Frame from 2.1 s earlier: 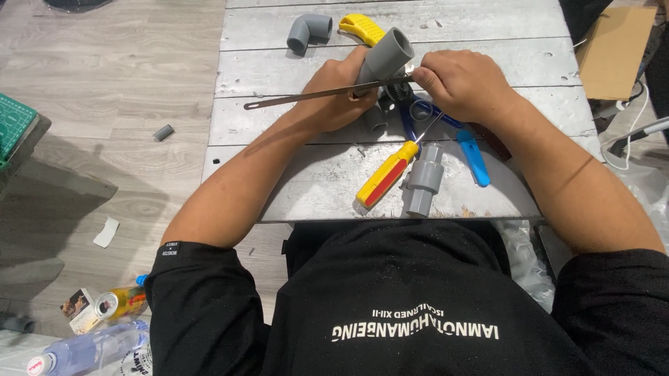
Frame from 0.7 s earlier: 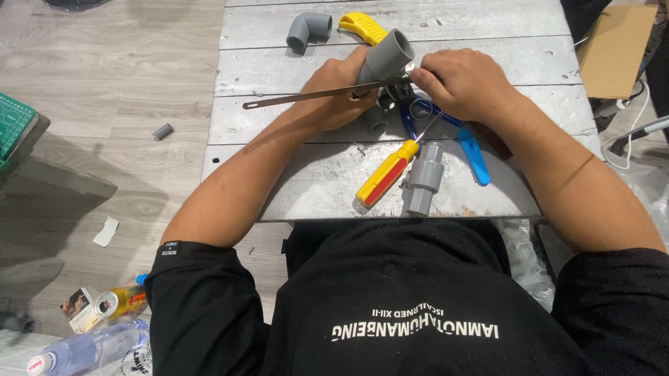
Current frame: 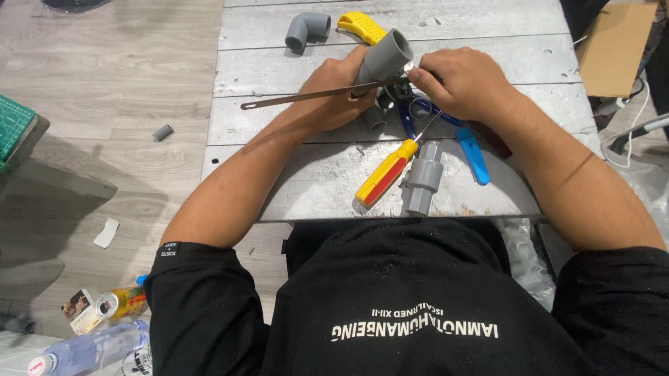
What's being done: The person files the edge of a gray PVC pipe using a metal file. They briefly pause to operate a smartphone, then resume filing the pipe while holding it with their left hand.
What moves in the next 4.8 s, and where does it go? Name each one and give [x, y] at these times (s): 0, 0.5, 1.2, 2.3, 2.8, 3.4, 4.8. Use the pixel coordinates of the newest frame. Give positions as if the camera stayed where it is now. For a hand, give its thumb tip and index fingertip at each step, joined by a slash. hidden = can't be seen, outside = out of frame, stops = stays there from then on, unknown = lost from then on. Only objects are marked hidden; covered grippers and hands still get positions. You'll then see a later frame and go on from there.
gray PVC pipe with wide socket end: [377, 65] [380, 64] [354, 28] [372, 48] [372, 49] [372, 51] [345, 59]
long metal saw blade (file) with black handle: [344, 90] [344, 90] [350, 47] [345, 71] [346, 72] [345, 74] [355, 74]
left hand: [371, 93]/[375, 63] [372, 93]/[375, 67] [375, 67]/[369, 48] [375, 85]/[374, 53] [373, 89]/[369, 49] [377, 87]/[377, 54] [354, 68]/[349, 66]
right hand: [415, 72]/[428, 79] [416, 71]/[429, 79] [417, 68]/[436, 54] [413, 79]/[425, 64] [413, 79]/[428, 69] [412, 79]/[429, 70] [426, 68]/[435, 79]

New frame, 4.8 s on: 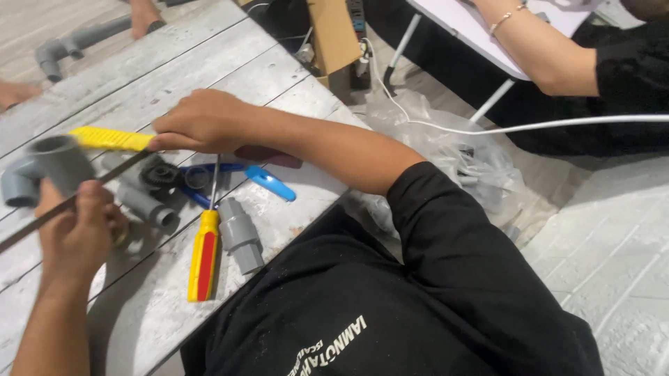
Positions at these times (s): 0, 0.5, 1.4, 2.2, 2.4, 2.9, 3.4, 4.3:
gray PVC pipe with wide socket end: [71, 180] [59, 169] [37, 164] [50, 166] [54, 166] [58, 165] [59, 165] [83, 169]
long metal saw blade (file) with black handle: [84, 193] [111, 157] [46, 171] [66, 170] [71, 171] [75, 171] [76, 171] [82, 189]
left hand: [90, 182]/[85, 182] [80, 177]/[105, 194] [59, 178]/[84, 186] [80, 183]/[102, 200] [87, 185]/[105, 204] [93, 184]/[105, 208] [95, 184]/[108, 210] [136, 189]/[101, 168]
right hand: [154, 146]/[185, 141] [162, 140]/[165, 130] [158, 154]/[172, 140] [166, 161]/[175, 142] [169, 162]/[175, 142] [169, 159]/[174, 142] stops

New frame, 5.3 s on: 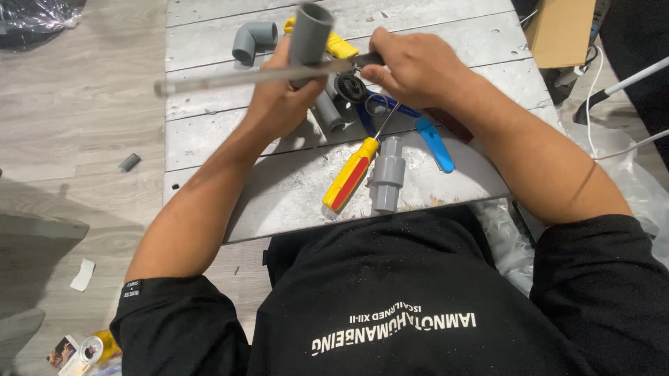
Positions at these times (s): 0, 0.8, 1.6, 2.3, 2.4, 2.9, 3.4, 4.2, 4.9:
gray PVC pipe with wide socket end: [307, 45] [287, 34] [311, 46] [311, 48] [311, 47] [298, 38] [286, 35] [310, 48] [312, 48]
long metal saw blade (file) with black handle: [286, 74] [293, 60] [292, 78] [293, 78] [293, 78] [297, 59] [298, 54] [294, 74] [295, 74]
left hand: [325, 78]/[325, 54] [317, 65]/[310, 45] [326, 74]/[318, 49] [326, 75]/[318, 47] [323, 74]/[313, 47] [320, 71]/[314, 46] [316, 61]/[308, 40] [327, 74]/[314, 47] [327, 76]/[314, 48]
right hand: [362, 70]/[383, 55] [369, 57]/[391, 38] [365, 66]/[385, 47] [364, 65]/[384, 48] [365, 65]/[385, 48] [367, 57]/[392, 39] [373, 50]/[394, 38] [364, 61]/[382, 51] [364, 63]/[383, 51]

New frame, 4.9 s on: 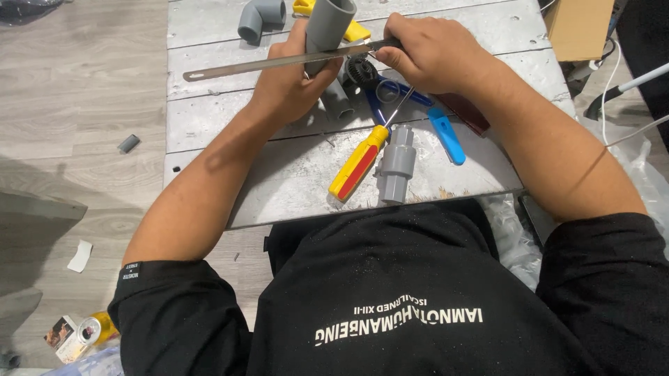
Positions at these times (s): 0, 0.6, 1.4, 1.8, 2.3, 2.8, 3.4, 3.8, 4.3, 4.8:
gray PVC pipe with wide socket end: [325, 31] [327, 33] [329, 37] [330, 35] [329, 38] [320, 30] [310, 16] [304, 17] [310, 18] [312, 23]
long metal saw blade (file) with black handle: [304, 59] [306, 60] [307, 64] [308, 65] [310, 69] [309, 57] [308, 40] [311, 40] [312, 42] [319, 47]
left hand: [339, 62]/[327, 30] [338, 61]/[329, 31] [337, 65]/[326, 39] [339, 65]/[329, 40] [337, 71]/[327, 46] [337, 60]/[327, 39] [328, 52]/[315, 28] [328, 47]/[318, 36] [330, 56]/[321, 25] [336, 44]/[321, 34]

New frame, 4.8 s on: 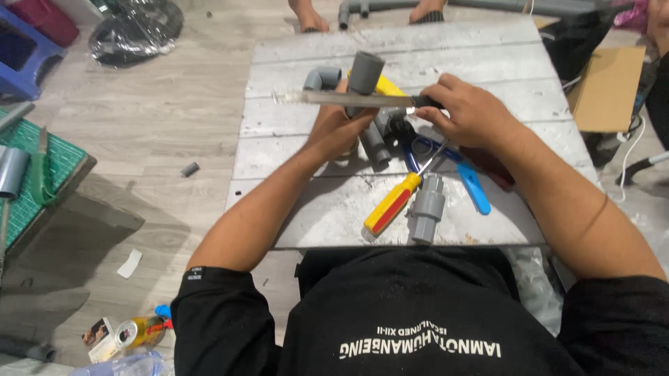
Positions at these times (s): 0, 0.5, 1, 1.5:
left hand: [380, 101]/[368, 91] [379, 115]/[370, 100] [377, 112]/[368, 99] [376, 121]/[371, 99]
right hand: [419, 109]/[425, 97] [421, 111]/[422, 98] [422, 113]/[425, 104] [419, 117]/[433, 109]

